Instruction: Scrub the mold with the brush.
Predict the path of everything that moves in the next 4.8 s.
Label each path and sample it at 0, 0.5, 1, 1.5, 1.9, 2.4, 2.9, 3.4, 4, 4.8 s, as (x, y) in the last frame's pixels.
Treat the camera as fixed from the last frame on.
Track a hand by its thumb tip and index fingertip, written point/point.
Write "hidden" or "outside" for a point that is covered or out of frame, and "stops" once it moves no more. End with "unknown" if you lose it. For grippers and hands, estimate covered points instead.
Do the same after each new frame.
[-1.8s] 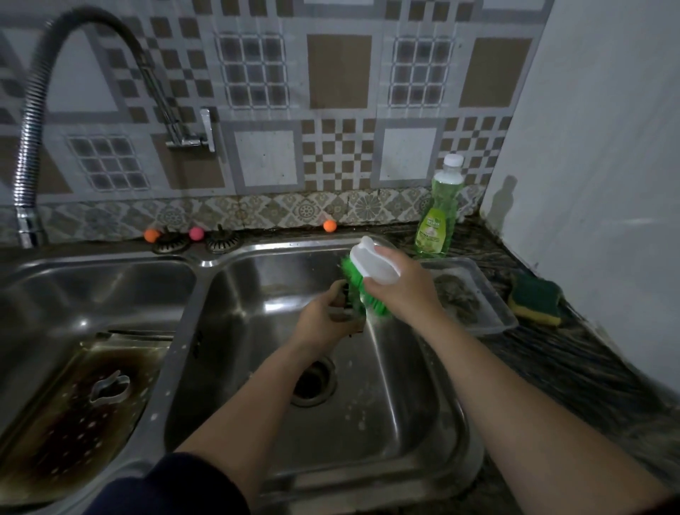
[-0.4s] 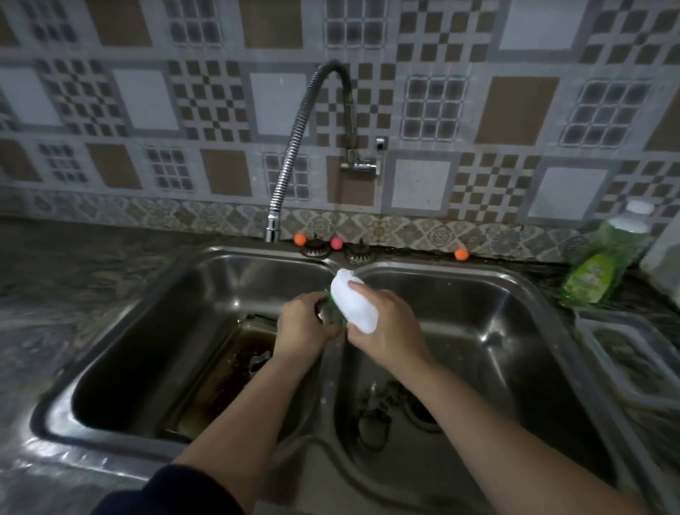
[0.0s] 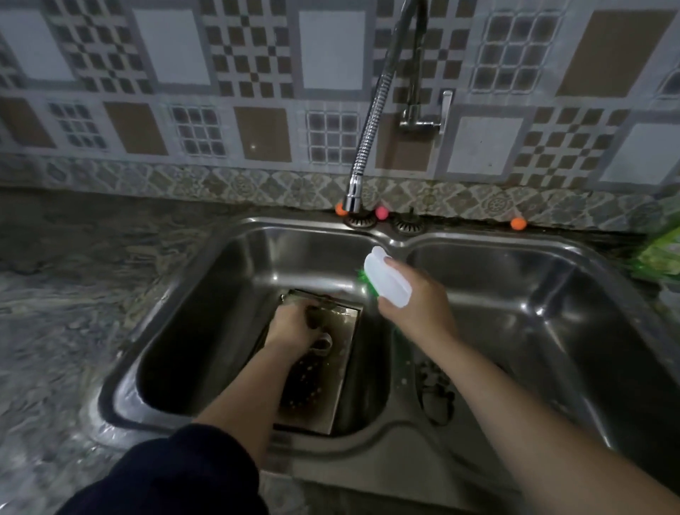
white scrub brush with green bristles: (385, 278) (423, 299) (502, 312) (543, 332) (580, 327) outside (655, 316) (644, 311) (625, 294) (607, 283)
metal cookie mold with lobed outline: (312, 316) (295, 334) (290, 343) stops
flower-shaped metal cookie mold: (446, 366) (446, 366) (446, 366) (446, 366) (465, 351) (561, 323) (583, 325) (567, 308) (563, 291) (539, 286)
left hand: (320, 330)/(322, 305) (297, 350)/(289, 332) (442, 305)/(439, 292) (463, 372)/(451, 351) (486, 360)/(472, 338) (589, 340)/(576, 313) (605, 347)/(590, 332) (581, 303)/(583, 319) (565, 286)/(588, 269) (547, 282)/(543, 270)
right hand: (380, 300)/(385, 258) (416, 318)/(425, 277) (495, 329)/(505, 288) (542, 349)/(540, 308) (577, 344)/(576, 301) outside (648, 334)/(647, 286) (642, 315)/(647, 277) (620, 305)/(631, 260) (604, 289)/(613, 249)

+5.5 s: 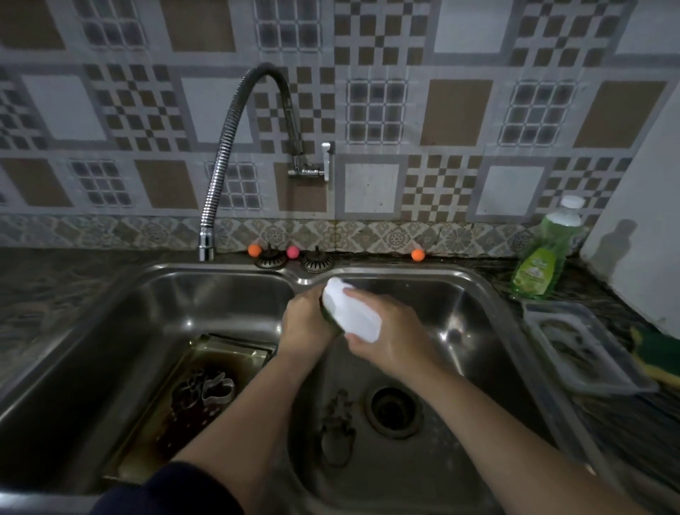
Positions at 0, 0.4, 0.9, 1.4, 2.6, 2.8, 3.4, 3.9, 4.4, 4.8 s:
white scrub brush with green bristles: (351, 310) (284, 314) (319, 340) (340, 345) (443, 355) (491, 330) (575, 321) (459, 337) (422, 325) (387, 315)
flower-shaped metal cookie mold: (312, 323) (262, 326) (223, 361) hidden (224, 368) stops
small figure-shaped metal cookie mold: (339, 407) (339, 407) (339, 407) (339, 407) (356, 385) (395, 351) (466, 335) (419, 330) (391, 308) (351, 290)
left hand: (342, 315)/(338, 293) (272, 338)/(267, 308) (222, 380)/(221, 353) (256, 325)/(252, 309) (361, 391)/(351, 378) (405, 367)/(395, 346) (478, 355)/(462, 324) (439, 354)/(431, 333) (386, 303)/(390, 297) (357, 296)/(352, 272)
right hand: (348, 337)/(346, 287) (280, 338)/(281, 294) (312, 361)/(320, 318) (333, 364)/(341, 322) (439, 374)/(440, 333) (487, 346)/(488, 305) (561, 322)/(568, 299) (454, 348)/(456, 305) (417, 330)/(424, 295) (378, 339)/(387, 289)

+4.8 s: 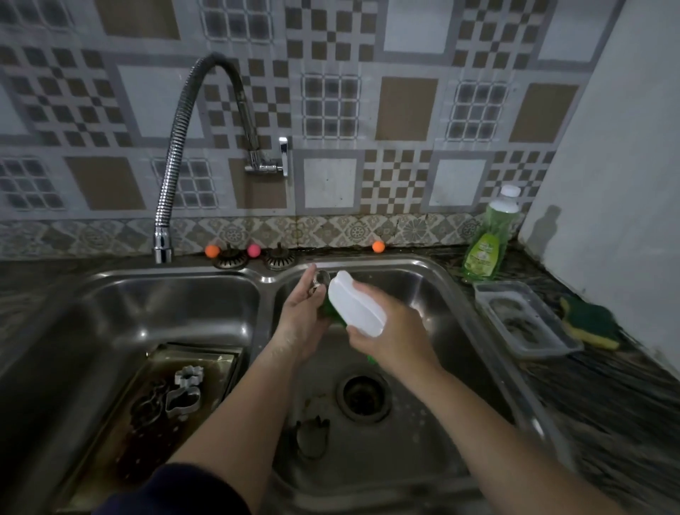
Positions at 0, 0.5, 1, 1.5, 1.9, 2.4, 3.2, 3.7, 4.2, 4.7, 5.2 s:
white scrub brush with green bristles: (356, 305) (343, 297) (358, 305) (391, 287) (362, 286) (318, 294) (280, 339) (326, 341) (376, 351) (381, 350) (469, 297)
small figure-shaped metal cookie mold: (320, 284) (317, 296) (315, 282) (351, 291) (327, 291) (263, 311) (152, 389) (141, 400) stops
tulip-shaped metal cookie mold: (311, 436) (311, 436) (311, 436) (311, 436) (311, 436) (311, 436) (311, 436) (311, 436) (311, 436) (320, 428) (394, 328)
left hand: (325, 289)/(318, 266) (321, 292)/(328, 283) (322, 287)/(330, 270) (347, 293)/(358, 277) (328, 293)/(337, 277) (266, 309)/(269, 292) (150, 402)/(159, 364) (272, 333)/(272, 314) (334, 426)/(328, 382) (323, 453)/(321, 410) (412, 346)/(391, 310)
right hand: (349, 328)/(355, 280) (339, 320)/(346, 273) (350, 327)/(362, 280) (380, 300)/(393, 261) (355, 293)/(365, 253) (311, 308)/(322, 270) (278, 353)/(290, 314) (323, 354)/(334, 315) (373, 366)/(375, 326) (376, 364)/(374, 329) (459, 308)/(465, 276)

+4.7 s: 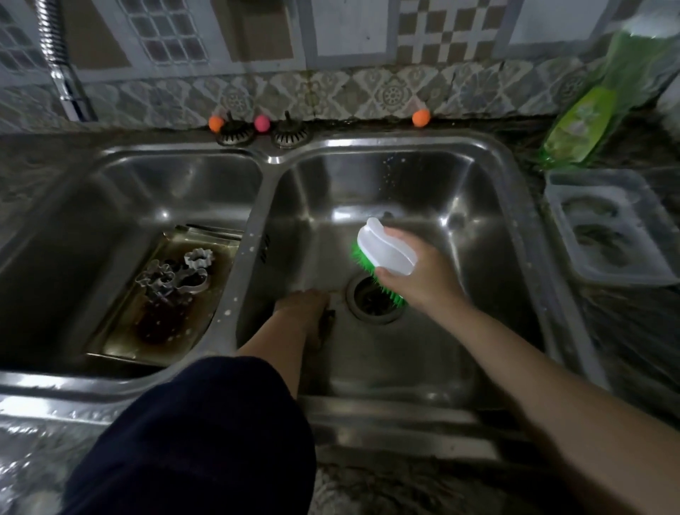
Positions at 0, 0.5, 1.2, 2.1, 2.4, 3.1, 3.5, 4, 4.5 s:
white scrub brush with green bristles: (384, 253) (523, 188) (514, 202) (466, 201) (461, 213) (409, 235) (475, 262) outside outside
tulip-shaped metal cookie mold: (323, 322) (413, 227) (439, 217) (412, 205) (406, 214) (359, 218) (414, 260) (472, 275) (422, 285)
left hand: (319, 346)/(325, 306) (429, 251)/(412, 204) (465, 231)/(443, 203) (414, 187)/(427, 191) (404, 194)/(421, 205) (354, 189)/(376, 211) (423, 299)/(421, 228) (489, 308)/(472, 246) (446, 312)/(412, 241)
right hand: (378, 268)/(383, 226) (502, 205)/(529, 156) (501, 212)/(522, 155) (446, 220)/(460, 157) (439, 235)/(450, 170) (389, 239)/(422, 178) (444, 279)/(491, 199) (664, 350)/outside (556, 317)/(577, 261)

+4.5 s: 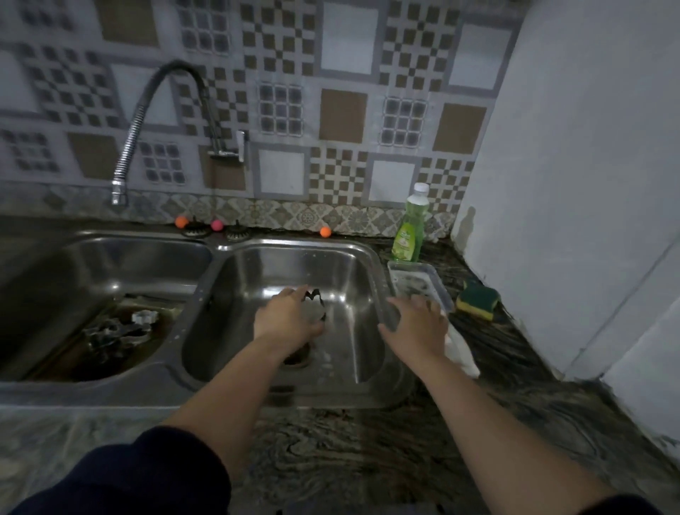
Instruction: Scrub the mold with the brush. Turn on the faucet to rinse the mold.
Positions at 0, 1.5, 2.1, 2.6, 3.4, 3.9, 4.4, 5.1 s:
flower-shaped metal cookie mold: (144, 317) (144, 317) (144, 317) (144, 317) (144, 317) (145, 309) (146, 301) (140, 282)
flexible chrome faucet spout: (139, 115) (139, 115) (136, 87) (137, 97) (123, 147) stops
left hand: (323, 319)/(307, 283) (97, 170)/(100, 146) (141, 145)/(129, 103) (135, 153)/(129, 116) (114, 285)/(124, 272) (106, 310)/(119, 300) (132, 290)/(144, 290) (125, 277)/(136, 268)
right hand: (378, 321)/(388, 295) (156, 298)/(186, 279) (242, 149)/(250, 131) (238, 147)/(237, 142) (147, 323)/(148, 319) (134, 304)/(139, 315) (140, 300)/(147, 289) (141, 279)/(132, 273)

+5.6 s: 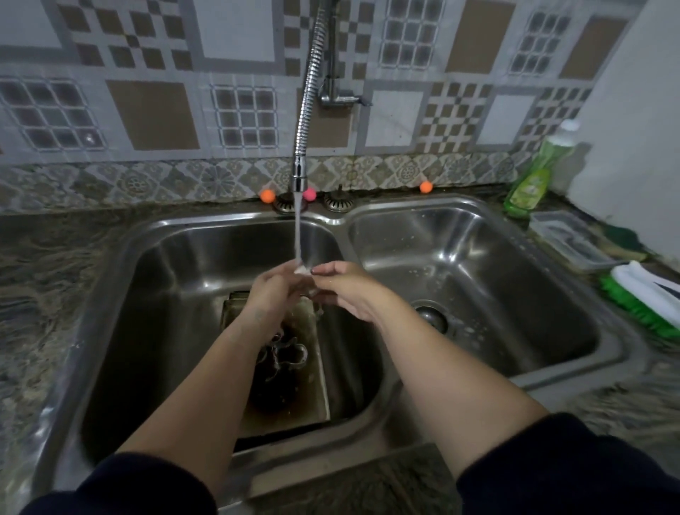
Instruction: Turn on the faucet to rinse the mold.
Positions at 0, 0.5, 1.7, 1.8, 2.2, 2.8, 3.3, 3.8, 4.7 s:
flower-shaped metal cookie mold: (304, 275) (410, 277) (450, 289) stops
tulip-shaped metal cookie mold: hidden hidden hidden hidden hidden (312, 295) (286, 282) (292, 276) (358, 265)
left hand: (301, 279)/(311, 265) (394, 282)/(366, 262) (368, 293)/(348, 272) (333, 310)/(320, 289) (259, 357)/(257, 329) (303, 296)/(306, 276) (276, 280)/(270, 272) (292, 266)/(281, 266) (347, 270)/(335, 242)
right hand: (307, 283)/(309, 273) (402, 284)/(407, 267) (367, 284)/(358, 268) (341, 299)/(329, 284) (289, 363)/(276, 325) (313, 268)/(298, 278) (298, 276)/(294, 269) (290, 263)/(292, 263) (351, 283)/(349, 260)

